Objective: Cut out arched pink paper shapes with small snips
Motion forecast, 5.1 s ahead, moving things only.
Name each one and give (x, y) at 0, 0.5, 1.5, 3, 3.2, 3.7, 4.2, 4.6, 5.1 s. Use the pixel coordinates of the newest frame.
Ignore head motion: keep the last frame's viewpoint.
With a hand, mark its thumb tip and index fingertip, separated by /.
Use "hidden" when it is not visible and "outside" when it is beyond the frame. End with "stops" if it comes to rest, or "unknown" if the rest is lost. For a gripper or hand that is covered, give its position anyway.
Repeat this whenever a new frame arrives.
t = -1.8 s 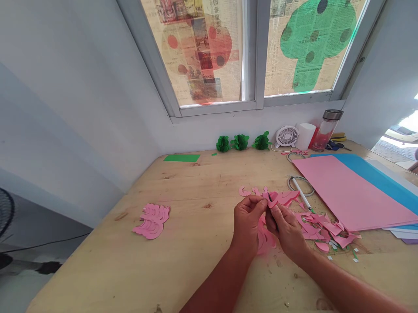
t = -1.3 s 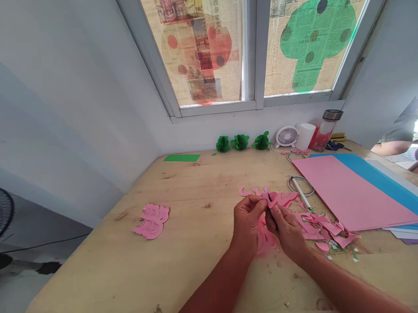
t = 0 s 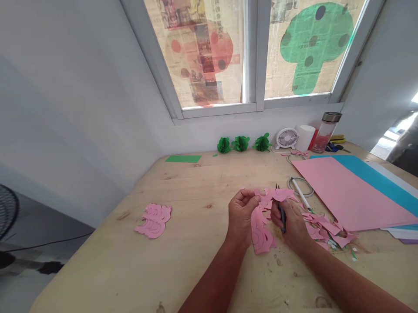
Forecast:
small black and blue snips: (281, 211) (288, 203) (282, 201) (267, 214) (267, 215) (266, 213) (264, 212) (267, 209) (273, 209)
small arched pink paper piece: (259, 198) (255, 197) (263, 204) (252, 201) (252, 203) (252, 202) (253, 201) (250, 200) (257, 202)
pink paper offcut: (282, 195) (275, 204) hidden hidden hidden hidden hidden hidden hidden
left hand: (261, 197)/(256, 196) (256, 195)/(254, 196) (264, 201)/(263, 200) (255, 198)/(251, 201) (255, 199)/(250, 202) (255, 199)/(251, 203) (255, 200)/(251, 204) (252, 193)/(249, 197) (257, 193)/(253, 198)
right hand: (278, 196)/(280, 216) (292, 190)/(280, 197) (272, 199)/(270, 203) (263, 204)/(261, 220) (262, 204)/(261, 221) (262, 206)/(260, 221) (261, 206)/(261, 221) (264, 205)/(261, 217) (259, 211)/(262, 213)

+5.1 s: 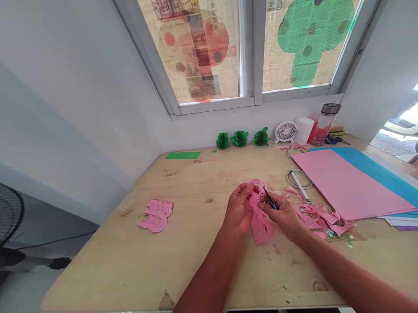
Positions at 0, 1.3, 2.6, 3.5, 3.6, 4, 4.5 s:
small arched pink paper piece: (255, 195) (256, 183) (260, 183) stops
right hand: (257, 203)/(261, 205) (267, 193)/(263, 201) stops

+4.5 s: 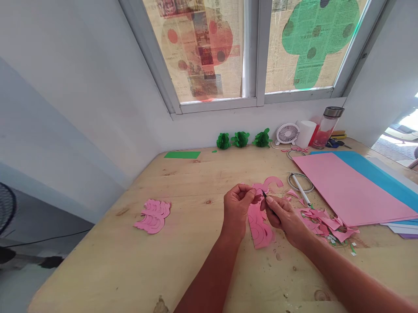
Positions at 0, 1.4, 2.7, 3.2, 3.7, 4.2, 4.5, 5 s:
small black and blue snips: (268, 201) (266, 203) (266, 203) (267, 204) (268, 208) (268, 209) stops
left hand: (258, 189)/(254, 191) (262, 194)/(259, 201) (262, 194)/(259, 198) (263, 194)/(260, 198) (262, 193)/(259, 195) (261, 192)/(259, 195) (266, 194)/(259, 201) (261, 194)/(258, 198)

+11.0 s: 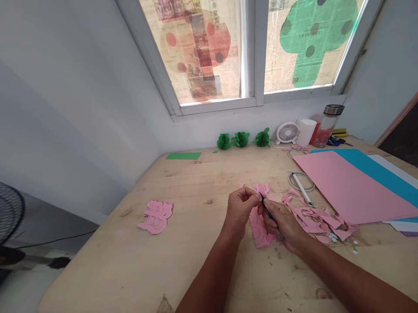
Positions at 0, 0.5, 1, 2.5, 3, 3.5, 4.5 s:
small black and blue snips: (267, 212) (267, 212) (267, 212) (329, 193) (330, 195) (327, 195) (327, 194)
small arched pink paper piece: (259, 193) (259, 193) (259, 193) (288, 199) (292, 203) (292, 201) (291, 199)
left hand: (262, 196)/(258, 200) (263, 196)/(259, 200) (262, 197)/(259, 201) (286, 206)/(283, 200) (286, 209)/(287, 206) (287, 210)/(290, 203) (289, 198)/(287, 198)
right hand: (264, 199)/(261, 215) (264, 200)/(262, 216) (264, 200)/(262, 216) (333, 176)/(321, 184) (335, 177)/(323, 185) (331, 178)/(318, 185) (330, 177)/(318, 184)

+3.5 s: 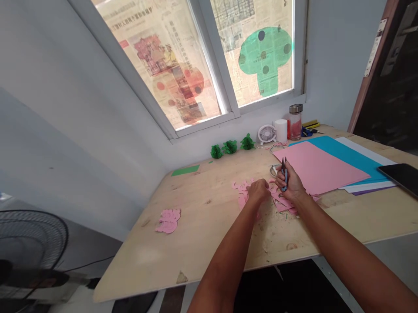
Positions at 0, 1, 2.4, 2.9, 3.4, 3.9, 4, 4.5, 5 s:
small black and blue snips: (285, 175) (282, 173) (269, 173) (269, 172) (271, 173) (268, 174) (268, 174) (263, 179) (258, 183)
small arched pink paper piece: (271, 187) (265, 184) (260, 187) (258, 196) (258, 199) (258, 199) (258, 199) (258, 199) hidden
pink paper strip with traced arches: (244, 203) (244, 203) (244, 203) (244, 203) (244, 203) (246, 213) (247, 215) (245, 202) (241, 187)
left hand: (266, 195)/(269, 189) (263, 184)/(260, 184) (259, 183)/(265, 190) (259, 188)/(258, 193) (238, 189)/(237, 189) (242, 208)/(241, 203) (242, 209)/(241, 204) (237, 196)/(234, 198) (234, 181)/(231, 184)
right hand: (285, 162)/(279, 169) (282, 161)/(276, 168) (259, 174)/(266, 180) (260, 172)/(266, 177) (263, 171)/(264, 176) (260, 172)/(262, 178) (260, 173)/(262, 179) (254, 178)/(256, 183) (249, 186)/(255, 191)

